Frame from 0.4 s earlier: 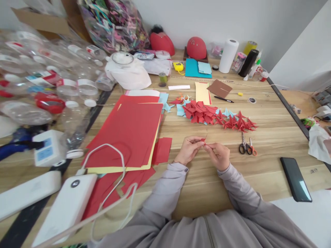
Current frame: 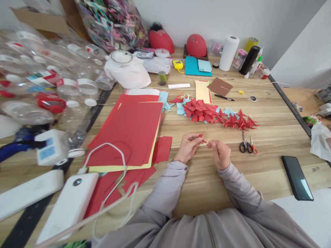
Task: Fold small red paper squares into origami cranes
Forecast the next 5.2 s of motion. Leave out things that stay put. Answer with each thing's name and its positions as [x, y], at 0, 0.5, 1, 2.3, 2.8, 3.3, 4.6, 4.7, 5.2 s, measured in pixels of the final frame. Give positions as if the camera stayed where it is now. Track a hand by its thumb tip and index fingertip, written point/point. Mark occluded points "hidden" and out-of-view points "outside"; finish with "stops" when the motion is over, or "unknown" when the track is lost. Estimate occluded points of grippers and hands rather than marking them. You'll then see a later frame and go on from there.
black-handled scissors: [245, 145] [245, 145] [245, 145] [245, 145] [245, 145] [245, 144] [209, 154] stops
right hand: [212, 144]/[208, 145] [208, 145]/[205, 145] [206, 145]/[205, 144] [207, 144]/[205, 146] [213, 144]/[210, 146] [246, 149]/[249, 148] [212, 152]/[205, 158] stops

